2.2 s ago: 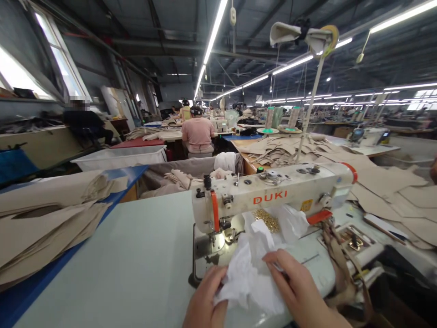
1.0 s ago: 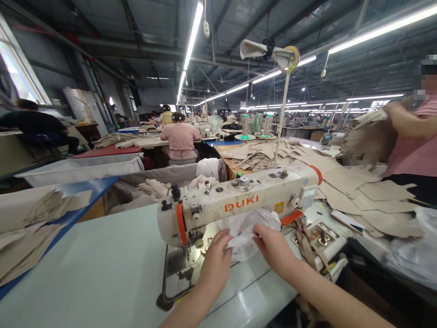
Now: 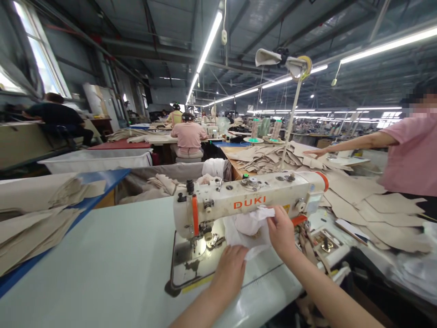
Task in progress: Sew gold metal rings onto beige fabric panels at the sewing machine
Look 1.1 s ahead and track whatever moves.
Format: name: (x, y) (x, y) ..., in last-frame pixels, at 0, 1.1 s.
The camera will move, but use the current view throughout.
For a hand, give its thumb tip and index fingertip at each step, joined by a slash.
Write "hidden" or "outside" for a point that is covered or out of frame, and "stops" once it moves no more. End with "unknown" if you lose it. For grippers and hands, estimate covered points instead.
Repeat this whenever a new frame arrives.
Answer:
left hand: (242, 265)/(252, 255) (250, 256)/(255, 246)
right hand: (269, 217)/(263, 214) (278, 215)/(270, 213)

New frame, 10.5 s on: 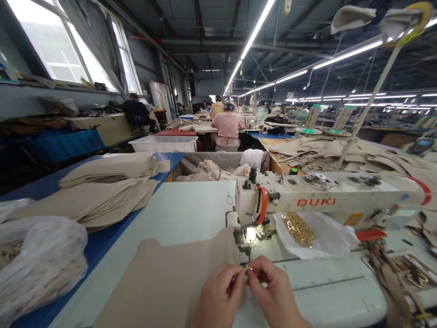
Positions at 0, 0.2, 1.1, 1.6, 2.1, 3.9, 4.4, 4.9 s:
beige fabric panel: (171, 284) (171, 284) (171, 284) (171, 284) (171, 284) (182, 292) stops
gold metal ring: (249, 269) (247, 272) (243, 283) (238, 296) (244, 288) (232, 246) hidden hidden
small beige fabric tab: (244, 270) (243, 273) (237, 284) (238, 300) (241, 289) (237, 246) (239, 250) hidden
left hand: (240, 275)/(247, 281) (241, 280)/(248, 284) (247, 284)/(240, 289) (234, 300)/(231, 295) (244, 292)/(231, 288) (230, 253)/(234, 245) (234, 247)/(238, 256) (234, 247)/(237, 254)
right hand: (248, 273)/(247, 280) (247, 280)/(243, 280) (242, 283)/(245, 287) (241, 307)/(242, 302) (243, 290)/(248, 298) (239, 249)/(241, 255) (242, 251)/(241, 254) (255, 290)/(246, 280)

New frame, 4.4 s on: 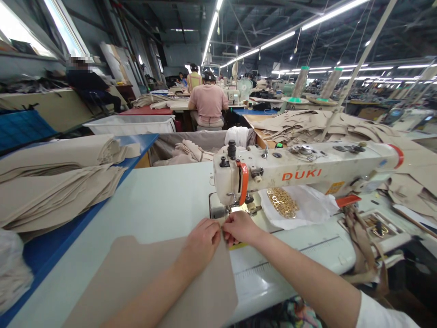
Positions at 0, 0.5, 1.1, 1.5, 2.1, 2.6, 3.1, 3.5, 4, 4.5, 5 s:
right hand: (226, 232)/(225, 236) (239, 267)/(230, 259) (242, 272)/(233, 264) (225, 254)/(224, 252) (224, 255)/(223, 254) (227, 247)/(222, 242) (226, 249)/(222, 247) (226, 248)/(223, 249) (226, 249)/(223, 247) (226, 249)/(223, 247) (227, 246)/(222, 243)

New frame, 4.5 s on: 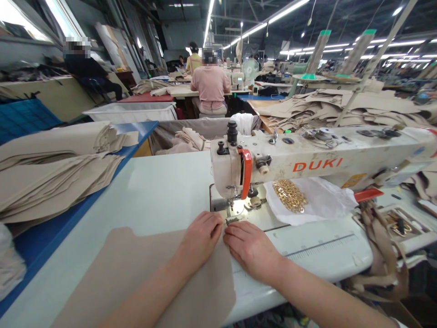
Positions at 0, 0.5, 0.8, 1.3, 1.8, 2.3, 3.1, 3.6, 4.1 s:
beige fabric panel: (154, 281) (155, 281) (154, 282) (160, 276) (172, 251) (173, 247) (168, 260) (168, 259) (168, 253)
left hand: (221, 222)/(223, 229) (221, 222)/(224, 229) (221, 223)/(225, 229) (223, 223)/(229, 227) (228, 209)/(234, 212) (227, 207)/(232, 211) (226, 217)/(233, 210) stops
right hand: (226, 244)/(223, 242) (227, 241)/(222, 238) (225, 243)/(222, 237) (228, 239)/(227, 236) (235, 220)/(234, 222) (235, 217)/(233, 219) (233, 230)/(231, 228) (234, 229)/(232, 227) (233, 227)/(231, 225)

